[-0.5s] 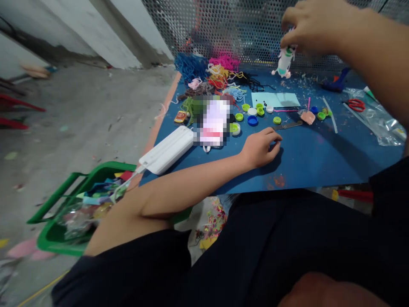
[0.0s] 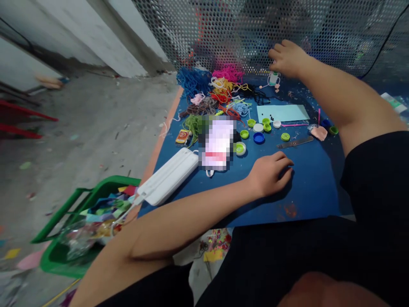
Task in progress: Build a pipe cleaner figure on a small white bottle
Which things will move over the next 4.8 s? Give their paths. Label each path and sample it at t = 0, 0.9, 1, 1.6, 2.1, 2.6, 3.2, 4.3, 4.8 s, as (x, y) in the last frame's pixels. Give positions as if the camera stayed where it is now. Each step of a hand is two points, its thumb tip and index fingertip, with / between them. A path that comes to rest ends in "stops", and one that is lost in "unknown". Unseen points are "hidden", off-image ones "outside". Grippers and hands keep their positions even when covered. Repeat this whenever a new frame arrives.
lime green bottle cap: hidden (337, 123) (335, 121) (289, 165) (282, 162) hidden hidden (213, 129) (232, 137)
small bag of pink clay: (319, 132) (319, 132) (319, 132) (319, 132) (315, 131) (305, 150) (294, 176) (317, 121) (315, 115)
left hand: (291, 170)/(293, 167) (284, 166)/(289, 163) (283, 166)/(288, 164) (300, 176)/(292, 160) (291, 169)/(289, 160) (292, 163)/(286, 162) (293, 171)/(279, 180) (209, 135)/(219, 127) (210, 143)/(221, 131)
right hand: (274, 68)/(277, 70) (329, 133)/(324, 124) (331, 128)/(327, 123) (289, 173)/(285, 163) (313, 128)/(314, 122) (299, 157)/(307, 150) (300, 173)/(297, 171) (311, 124)/(311, 116) (300, 139)/(297, 133)

